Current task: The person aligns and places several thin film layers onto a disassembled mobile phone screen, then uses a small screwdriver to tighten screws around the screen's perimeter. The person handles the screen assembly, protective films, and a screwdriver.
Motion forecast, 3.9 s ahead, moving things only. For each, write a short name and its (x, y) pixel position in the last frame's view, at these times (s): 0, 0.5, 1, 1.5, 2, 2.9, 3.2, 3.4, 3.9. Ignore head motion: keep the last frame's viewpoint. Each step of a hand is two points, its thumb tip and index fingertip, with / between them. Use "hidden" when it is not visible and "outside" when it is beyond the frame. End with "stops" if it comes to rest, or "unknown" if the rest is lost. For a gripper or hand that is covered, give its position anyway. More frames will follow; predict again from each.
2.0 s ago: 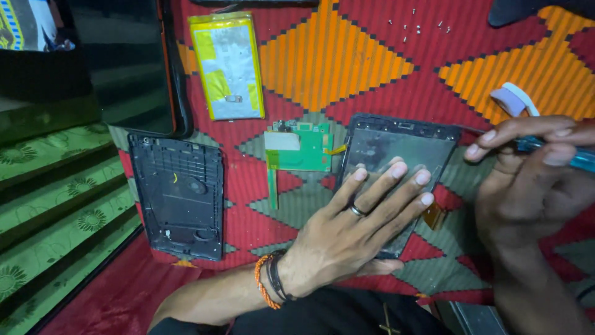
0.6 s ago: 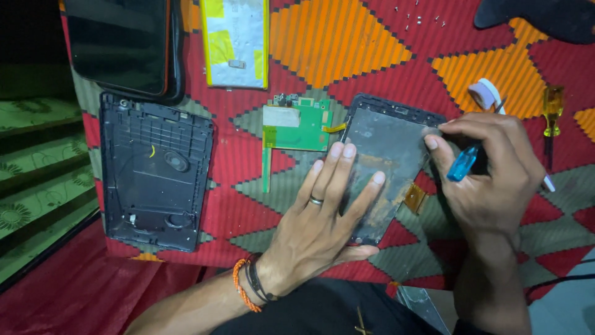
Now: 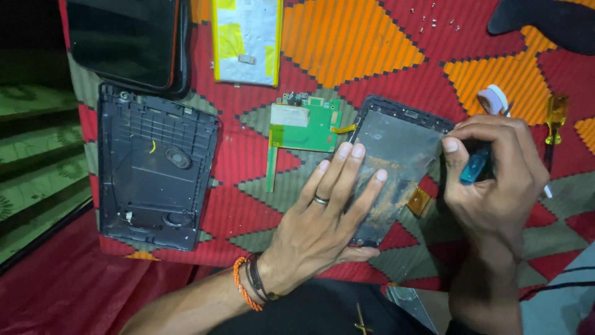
blue-handled screwdriver: (482, 155) (480, 150) (478, 149) (464, 156) (437, 133) (427, 138) (426, 142) (431, 156) (423, 155)
left hand: (377, 259)/(380, 171) (375, 258)/(380, 172) (377, 258)/(380, 172) (378, 248)/(383, 170) (375, 242)/(386, 170) (378, 244)/(382, 168) (379, 244)/(382, 168) (381, 245)/(380, 171) (384, 241)/(379, 176)
right hand: (445, 137)/(461, 140) (444, 133)/(461, 139) (439, 135)/(455, 139) (431, 133)/(440, 116) (399, 126)/(404, 107) (394, 131)/(395, 106) (398, 143)/(388, 115) (401, 151)/(397, 120) (406, 162)/(391, 116)

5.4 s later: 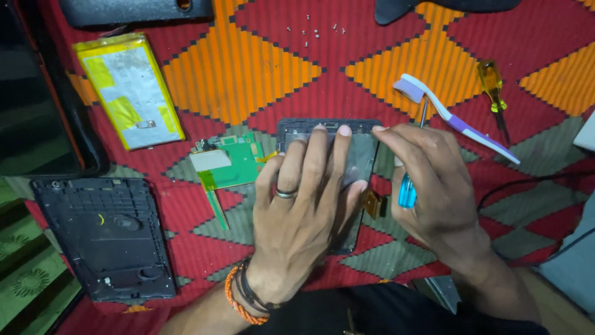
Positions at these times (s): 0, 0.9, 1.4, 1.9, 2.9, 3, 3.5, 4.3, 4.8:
blue-handled screwdriver: (412, 173) (404, 164) (489, 144) (466, 118) (440, 117) (437, 115) (432, 98) (415, 179) (415, 192)
phone screen assembly with metal back: (324, 184) (324, 175) (329, 171) (329, 169) (319, 183) (318, 186) (318, 187) (320, 190) (320, 194)
left hand: (358, 177)/(342, 131) (360, 168)/(347, 125) (363, 169)/(355, 125) (369, 173)/(357, 124) (345, 255)/(358, 154) (334, 259)/(358, 161) (333, 262)/(360, 177) (324, 272)/(365, 176) (325, 273)/(364, 177)
right hand: (403, 160)/(381, 132) (388, 155)/(374, 124) (462, 162)/(430, 139) (441, 111)/(424, 118) (408, 112)/(399, 125) (400, 114)/(407, 107) (403, 97)/(435, 56) (382, 184)/(408, 173) (386, 202)/(408, 188)

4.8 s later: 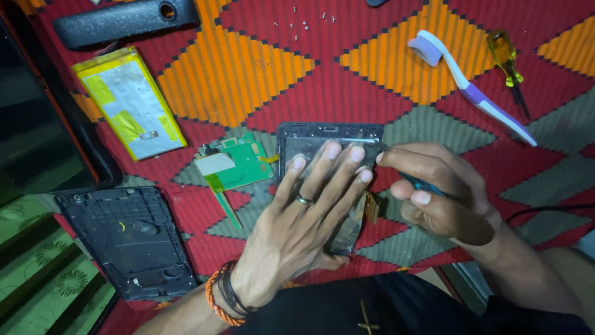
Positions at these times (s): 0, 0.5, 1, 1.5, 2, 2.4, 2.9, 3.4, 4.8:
blue-handled screwdriver: (420, 185) (436, 183) (433, 179) (429, 182) (441, 192) hidden hidden hidden (405, 182)
phone screen assembly with metal back: (324, 188) (324, 188) (323, 187) (326, 193) (327, 196) (330, 206) (335, 214) (336, 207) (333, 204)
left hand: (336, 266)/(367, 169) (338, 269)/(366, 169) (340, 269)/(364, 169) (363, 248)/(374, 178) (364, 241)/(381, 185) (368, 242)/(379, 184) (372, 246)/(391, 193) (369, 238)/(392, 189) (372, 237)/(365, 191)
right hand: (391, 197)/(411, 183) (409, 190)/(443, 188) (416, 185)/(443, 175) (415, 181)/(450, 188) (411, 175)/(449, 188) (409, 177)/(457, 201) (408, 177)/(452, 192) (414, 178)/(460, 197) (383, 189)/(404, 153)

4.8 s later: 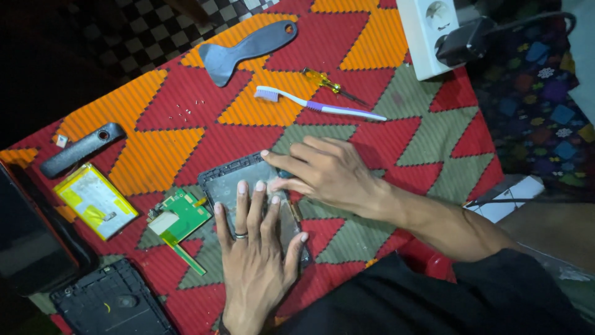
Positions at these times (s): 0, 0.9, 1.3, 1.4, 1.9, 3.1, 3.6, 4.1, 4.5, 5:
blue-handled screwdriver: (284, 174) (296, 193) (298, 199) (298, 199) (294, 198) (296, 205) (291, 203) (288, 200) stops
phone screen assembly with metal back: (254, 214) (252, 216) (252, 219) (253, 217) (251, 217) (243, 235) stops
green circuit board: (178, 217) (178, 217) (178, 217) (178, 217) (178, 217) (178, 217) (178, 217) (178, 217) (171, 231) (163, 240)
left hand: (304, 235)/(273, 196) (283, 264)/(254, 199) (268, 267)/(253, 206) (257, 263)/(255, 203) (261, 266)/(254, 202) (236, 288)/(217, 256) (242, 285)/(225, 256) (184, 265)/(144, 238) (167, 262)/(121, 232) (162, 269)/(116, 244)
right hand: (277, 186)/(266, 154) (277, 203)/(265, 171) (284, 202)/(277, 187) (283, 201)/(275, 186) (278, 201)/(269, 185) (280, 206)/(269, 198) (278, 213)/(265, 198) (276, 209)/(264, 197) stops

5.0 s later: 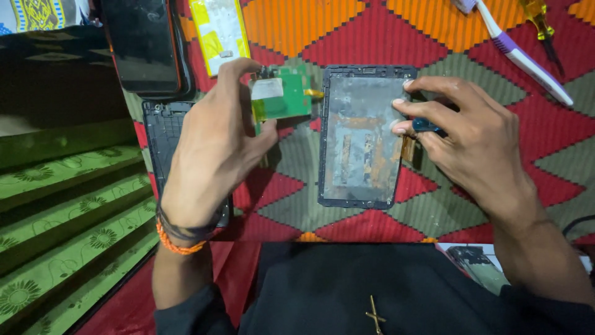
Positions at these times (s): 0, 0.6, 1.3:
blue-handled screwdriver: (428, 126) (437, 122) (502, 124)
green circuit board: (281, 94) (278, 98) (294, 97)
left hand: (272, 122)/(252, 66) (267, 124)/(253, 70) (296, 152)/(287, 90)
right hand: (400, 129)/(403, 109) (411, 124)/(411, 104) (530, 102)/(545, 73)

